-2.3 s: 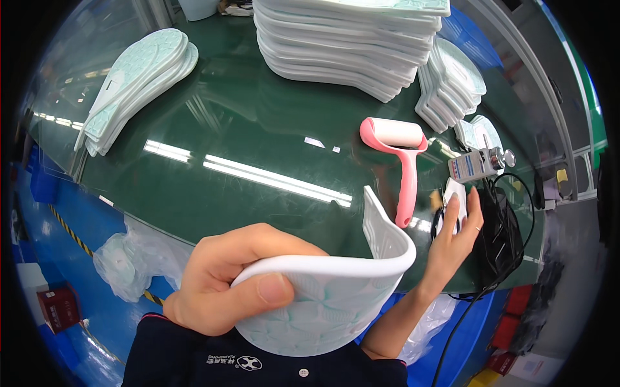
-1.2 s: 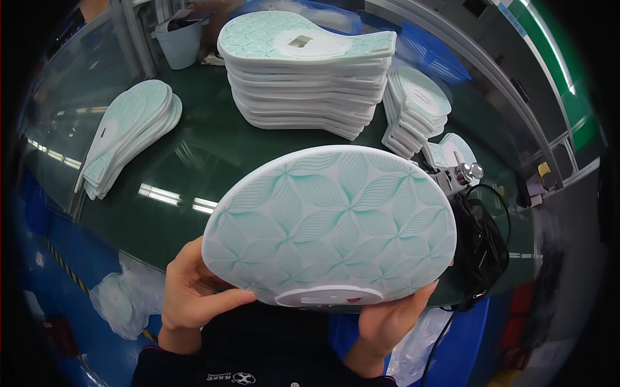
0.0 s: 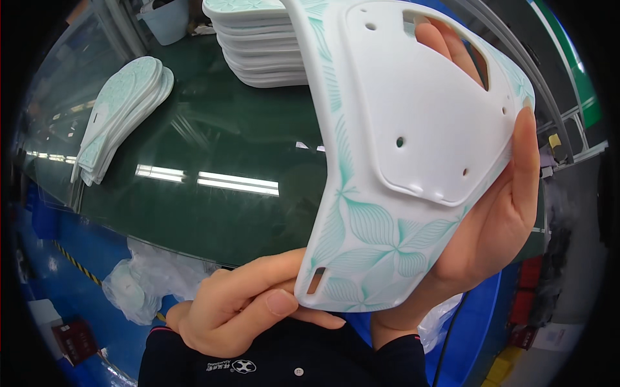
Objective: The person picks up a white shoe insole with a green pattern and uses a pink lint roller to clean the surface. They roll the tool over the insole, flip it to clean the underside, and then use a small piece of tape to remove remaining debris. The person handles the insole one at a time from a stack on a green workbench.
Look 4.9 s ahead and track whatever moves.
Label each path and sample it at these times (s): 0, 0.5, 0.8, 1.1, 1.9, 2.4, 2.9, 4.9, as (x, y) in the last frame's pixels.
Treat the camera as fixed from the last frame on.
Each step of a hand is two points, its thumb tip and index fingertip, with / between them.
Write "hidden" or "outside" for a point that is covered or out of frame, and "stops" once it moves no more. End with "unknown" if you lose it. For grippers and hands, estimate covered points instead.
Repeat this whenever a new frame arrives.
white insole-shaped pad with green pattern: (412, 145) (281, 128) (282, 144) (314, 210) (311, 202) (257, 216) (234, 214) (277, 222)
pink lint roller: (352, 140) (352, 140) hidden hidden hidden (432, 127) (386, 232) (357, 138)
small tan piece of tape: (412, 181) (412, 181) (412, 181) (412, 181) (412, 181) (412, 181) (412, 181) (457, 232)
left hand: (282, 297)/(322, 251) (348, 304)/(313, 154) (178, 182)/(258, 143) (155, 230)/(224, 169) (159, 233)/(223, 183) (153, 239)/(201, 184) (165, 233)/(211, 182) (157, 228)/(242, 179)
right hand: (531, 115)/(471, 56) (317, 235)/(289, 188) (406, 242)/(435, 187) (455, 263)/(417, 208) (436, 238)/(409, 188) (455, 167)/(436, 167) (476, 249)/(431, 230) (468, 227)/(475, 204)

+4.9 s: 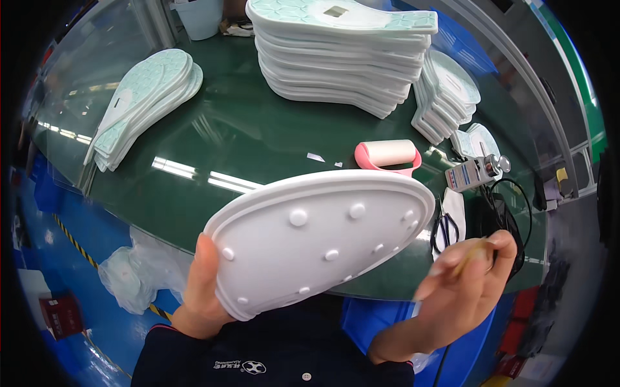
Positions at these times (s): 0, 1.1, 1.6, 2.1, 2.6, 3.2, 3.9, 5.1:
white insole-shaped pad with green pattern: (315, 240) (313, 267) (304, 238) (342, 197) (413, 192) (423, 209) (382, 248) (329, 268)
pink lint roller: (392, 164) (392, 164) (392, 164) (392, 164) (392, 164) (392, 164) (392, 164) (440, 177)
small tan piece of tape: (470, 259) (419, 292) hidden hidden hidden hidden hidden (426, 210)
left hand: (193, 235)/(281, 194) (186, 251)/(271, 229) (168, 231)/(247, 194) (190, 179)/(284, 146) (344, 360)/(343, 214) (340, 329)/(350, 256) (340, 287)/(324, 245) (300, 299)/(308, 276)
right hand: (478, 255)/(485, 236) (360, 280)/(408, 259) (456, 220)/(462, 219) (451, 266)/(445, 214) (526, 190)/(441, 125) (537, 171)/(486, 104) (409, 272)/(402, 215) (485, 214)/(460, 208)

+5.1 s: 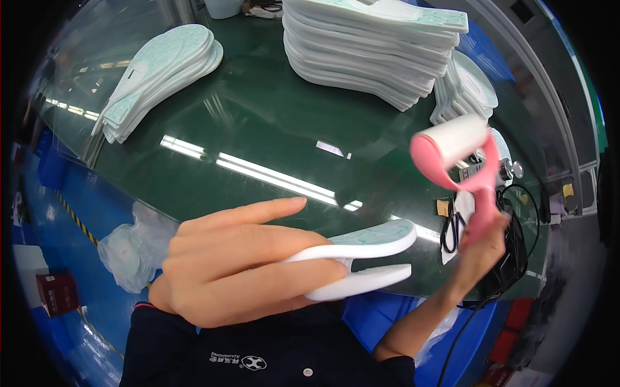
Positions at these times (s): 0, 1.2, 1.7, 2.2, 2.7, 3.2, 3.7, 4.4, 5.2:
white insole-shaped pad with green pattern: (354, 256) (328, 225) (336, 238) (331, 252) (340, 249) (340, 252) (337, 251) (367, 260) (370, 267)
pink lint roller: (465, 172) (414, 277) (472, 249) (398, 158) (406, 159) stops
small tan piece of tape: (443, 207) (443, 207) (443, 207) (443, 207) (442, 204) (442, 206) (441, 206) (399, 320) (413, 327)
left hand: (317, 288)/(331, 263) (296, 249)/(314, 222) (287, 263)/(302, 244) (283, 283)/(299, 264) (303, 277)/(319, 257) (312, 282)/(320, 261) (309, 281)/(313, 259) (318, 295)/(344, 275) (320, 296)/(352, 279)
right hand: (501, 217)/(476, 208) (496, 322)/(466, 293) (514, 265)/(484, 256) (426, 194)/(422, 184) (440, 212)/(449, 208) (445, 211)/(455, 202) (447, 208)/(455, 205) (398, 316)/(430, 304) (371, 304)/(406, 309)

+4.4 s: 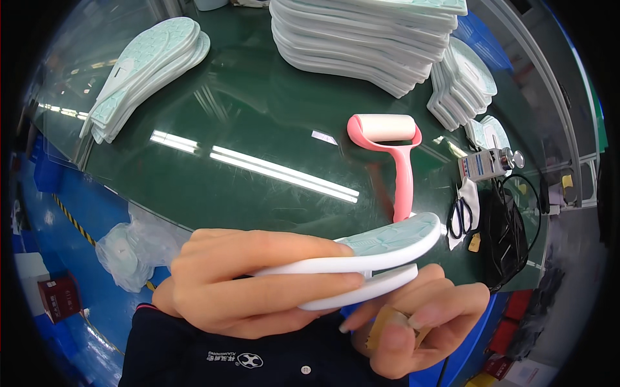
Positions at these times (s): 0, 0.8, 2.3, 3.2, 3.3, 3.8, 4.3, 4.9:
white insole-shaped pad with green pattern: (363, 261) (367, 268) (326, 233) (318, 270) (322, 266) (316, 249) (353, 261) (365, 241)
pink lint roller: (394, 149) (394, 149) (441, 261) (406, 161) stops
small tan piece of tape: (397, 327) (411, 337) hidden hidden hidden (440, 186) stops
left hand: (311, 297)/(338, 278) (314, 298)/(346, 283) (285, 256)/(301, 229) (257, 328)/(278, 292) (261, 331)/(281, 294) (293, 327)/(173, 96) (295, 294)/(308, 243) (342, 268)/(366, 208)
right hand: (396, 323)/(430, 310) (367, 309)/(405, 316) (508, 278)/(477, 265) (437, 181)/(442, 172) (443, 196)/(458, 170) (371, 277)/(406, 250) (379, 253)/(397, 233) (382, 266)/(391, 264)

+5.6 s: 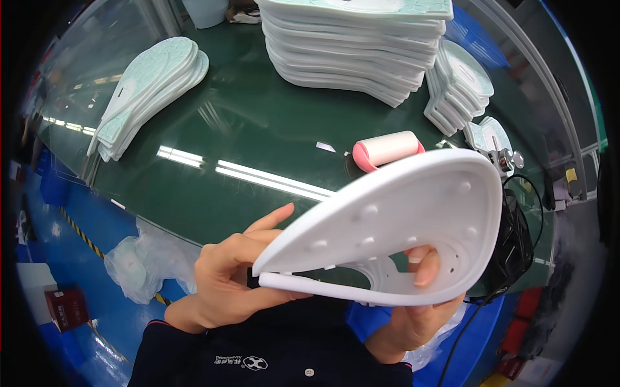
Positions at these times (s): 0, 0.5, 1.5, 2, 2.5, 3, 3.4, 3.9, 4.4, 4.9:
white insole-shaped pad with green pattern: (397, 227) (390, 220) (328, 211) (350, 213) (373, 220) (375, 233) (376, 233) (376, 229) (381, 230) (378, 225)
small tan piece of tape: hidden hidden hidden (459, 194) (447, 232) (391, 336) (390, 327) (395, 322) (401, 320) (400, 318)
left hand: (300, 291)/(282, 257) (305, 295)/(293, 260) (299, 262)/(293, 240) (313, 284)/(313, 262) (339, 288)/(339, 275) (350, 305)/(345, 291) (344, 300)/(349, 283) (344, 294)/(352, 274) (345, 290)/(357, 273) (346, 284)/(355, 272)
right hand: (399, 296)/(446, 237) (416, 301)/(435, 245) (416, 223)/(431, 190) (469, 198)/(471, 190) (419, 325)/(422, 314) (369, 318)/(407, 310) (366, 305)/(401, 306) (357, 304)/(395, 298) (362, 304)/(398, 299) (366, 301)/(399, 296)

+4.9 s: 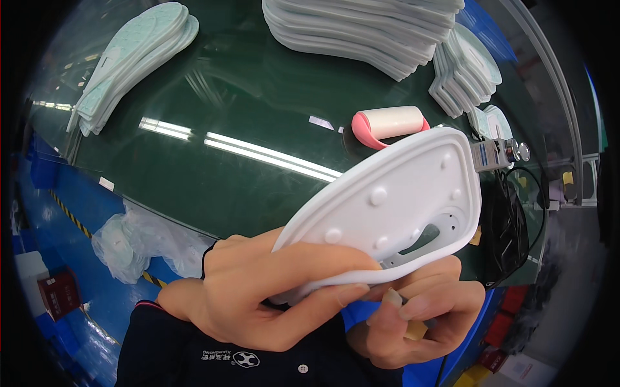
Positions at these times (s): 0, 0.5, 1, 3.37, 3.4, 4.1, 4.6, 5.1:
white insole-shaped pad with green pattern: (389, 208) (388, 211) (389, 211) (341, 256) (342, 255) (354, 169) (343, 247) (336, 244)
small tan piece of tape: (415, 327) (407, 325) (409, 326) hidden hidden (457, 210) stops
left hand: (346, 279)/(359, 264) (350, 282)/(357, 262) (348, 279)/(360, 262) (332, 327)/(339, 250) (333, 338)/(347, 265) (337, 212)/(318, 133) (316, 247)/(327, 199) (316, 261)/(313, 226)
right hand: (369, 299)/(411, 296) (353, 295)/(402, 292) (354, 296)/(400, 293) (412, 229)/(393, 190) (413, 228)/(391, 188) (292, 307)/(372, 191) (369, 258)/(380, 233) (462, 234)/(442, 209)

